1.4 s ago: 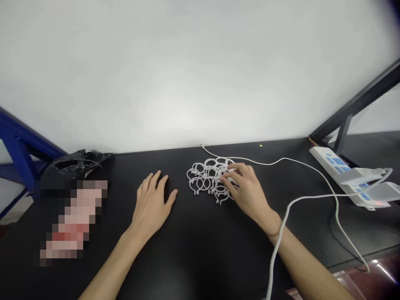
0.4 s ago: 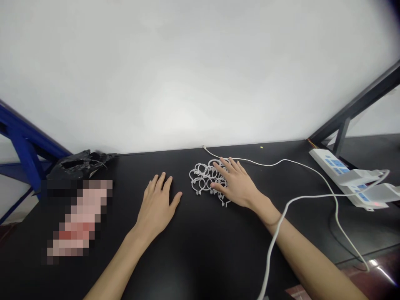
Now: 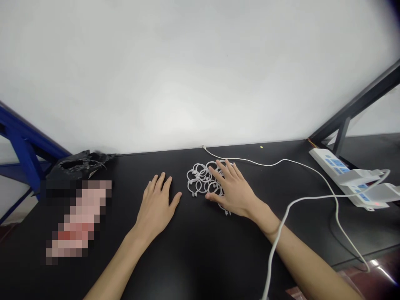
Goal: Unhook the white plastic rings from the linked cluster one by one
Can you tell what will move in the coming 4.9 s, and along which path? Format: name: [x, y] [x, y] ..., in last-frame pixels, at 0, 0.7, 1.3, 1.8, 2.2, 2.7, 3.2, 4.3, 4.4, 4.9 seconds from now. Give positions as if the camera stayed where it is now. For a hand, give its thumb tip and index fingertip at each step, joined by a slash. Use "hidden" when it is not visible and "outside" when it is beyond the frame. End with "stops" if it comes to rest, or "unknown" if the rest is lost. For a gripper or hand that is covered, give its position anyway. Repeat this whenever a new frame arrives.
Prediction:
left hand: [178, 191]/[170, 177] [178, 192]/[170, 177] [184, 194]/[183, 177] [186, 196]/[186, 176] [207, 192]/[201, 169] [211, 197]/[208, 171] [186, 186]/[180, 168] [165, 211]/[163, 194] stops
right hand: [206, 195]/[209, 167] [205, 194]/[210, 168] [207, 190]/[210, 167] [207, 192]/[212, 166] [208, 191]/[212, 166] [215, 180]/[213, 161] [233, 174]/[230, 164] [239, 191]/[241, 177] [240, 191]/[243, 175] [240, 187]/[241, 173]

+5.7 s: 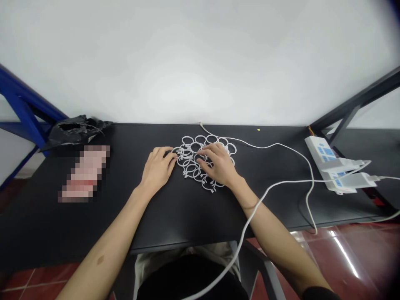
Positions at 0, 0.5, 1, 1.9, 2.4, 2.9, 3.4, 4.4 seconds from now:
white plastic ring: hidden hidden hidden hidden hidden [184, 169] [184, 166] [175, 161]
left hand: [175, 158]/[178, 156] [177, 160]/[180, 159] [178, 160]/[179, 160] [181, 163]/[184, 160] [185, 166]/[189, 162] [194, 173]/[192, 159] [189, 170]/[191, 155] [178, 161]/[178, 148]
right hand: [198, 159]/[197, 154] [194, 159]/[194, 158] [195, 162]/[193, 163] [194, 162]/[188, 151] [191, 163]/[190, 165] [194, 164]/[195, 165] [195, 167]/[188, 162] [197, 162]/[194, 154]

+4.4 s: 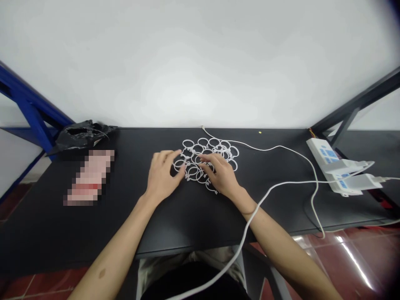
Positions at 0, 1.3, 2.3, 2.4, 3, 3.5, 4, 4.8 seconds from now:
white plastic ring: [179, 164] [141, 146] stops
white plastic ring: hidden [192, 173] [189, 170] [172, 158] [146, 156] stops
left hand: [182, 164]/[182, 151] [198, 184]/[194, 167] [191, 173]/[191, 160] [176, 162]/[173, 150] [153, 157]/[148, 149] [151, 153]/[142, 141] [186, 164]/[188, 165] [198, 178]/[200, 177]
right hand: [201, 165]/[197, 157] [198, 170]/[195, 168] [198, 171]/[196, 164] [201, 168]/[199, 159] [199, 168]/[198, 161] [198, 171]/[195, 169] [192, 182]/[186, 173] [202, 168]/[199, 171]

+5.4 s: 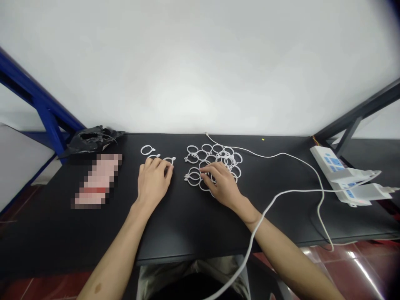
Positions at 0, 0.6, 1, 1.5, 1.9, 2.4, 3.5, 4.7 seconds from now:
white plastic ring: [168, 163] [157, 162] stops
white plastic ring: hidden hidden hidden [194, 172] [196, 178] [198, 183] [149, 155] [153, 153]
left hand: [171, 166]/[170, 168] [160, 164]/[161, 159] [188, 173]/[189, 166] [196, 178]/[196, 165] [197, 183]/[199, 169] [202, 188]/[203, 177] [156, 154]/[150, 144] [159, 154]/[157, 149]
right hand: [202, 175]/[199, 172] [196, 186]/[196, 181] [198, 180]/[197, 178] [199, 181]/[195, 179] [202, 180]/[199, 174] [202, 178]/[201, 181] [197, 184]/[197, 184] [197, 184]/[197, 184]

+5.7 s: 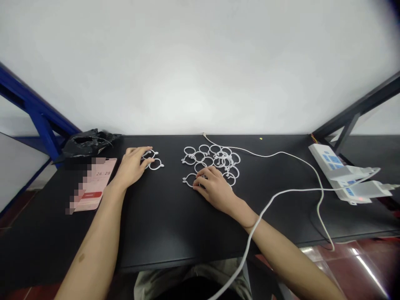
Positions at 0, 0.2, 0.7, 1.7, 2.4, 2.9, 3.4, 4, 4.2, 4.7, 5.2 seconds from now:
white plastic ring: [192, 180] [192, 180] [192, 180] [190, 178] [194, 181] [194, 184] [147, 167] [130, 158] [133, 158] [137, 157] [152, 155]
left hand: [153, 158]/[153, 149] [152, 157]/[152, 148] [151, 155]/[151, 145] [173, 169]/[174, 156] [195, 186]/[199, 171] [197, 188]/[200, 174] [154, 167]/[148, 157] [139, 159]/[130, 151] [142, 159]/[134, 150] [143, 159]/[137, 150] [159, 156]/[156, 148]
right hand: [194, 186]/[195, 186] [194, 185]/[195, 186] [194, 185]/[194, 186] [194, 183]/[193, 184] [197, 184]/[193, 176] [197, 180]/[199, 183] [200, 177]/[197, 174] [156, 172]/[156, 167] [156, 172]/[160, 168] [157, 168]/[155, 165] [178, 169]/[177, 160]

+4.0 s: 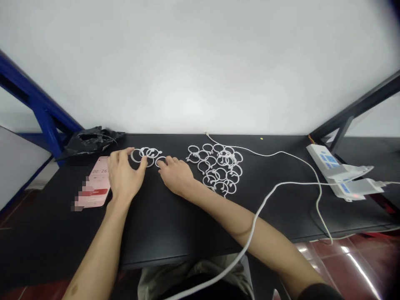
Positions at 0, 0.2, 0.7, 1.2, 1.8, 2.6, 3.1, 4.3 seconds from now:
white plastic ring: [137, 156] [140, 155] [143, 155] [157, 153] [161, 154] [162, 154] [162, 154] hidden
white plastic ring: hidden hidden hidden hidden hidden [193, 173] [197, 179] [151, 152]
left hand: [145, 157]/[136, 149] [147, 157]/[140, 148] [149, 157]/[143, 149] [164, 155]/[160, 146] [169, 160]/[168, 150] [194, 179]/[197, 164] [197, 183]/[199, 171] [159, 152]/[151, 148]
right hand: [161, 170]/[161, 166] [162, 170]/[165, 166] [162, 166]/[160, 163] [184, 167]/[182, 158] [202, 168]/[202, 163] [204, 174]/[196, 175] [198, 174]/[198, 178] [198, 172]/[196, 171]

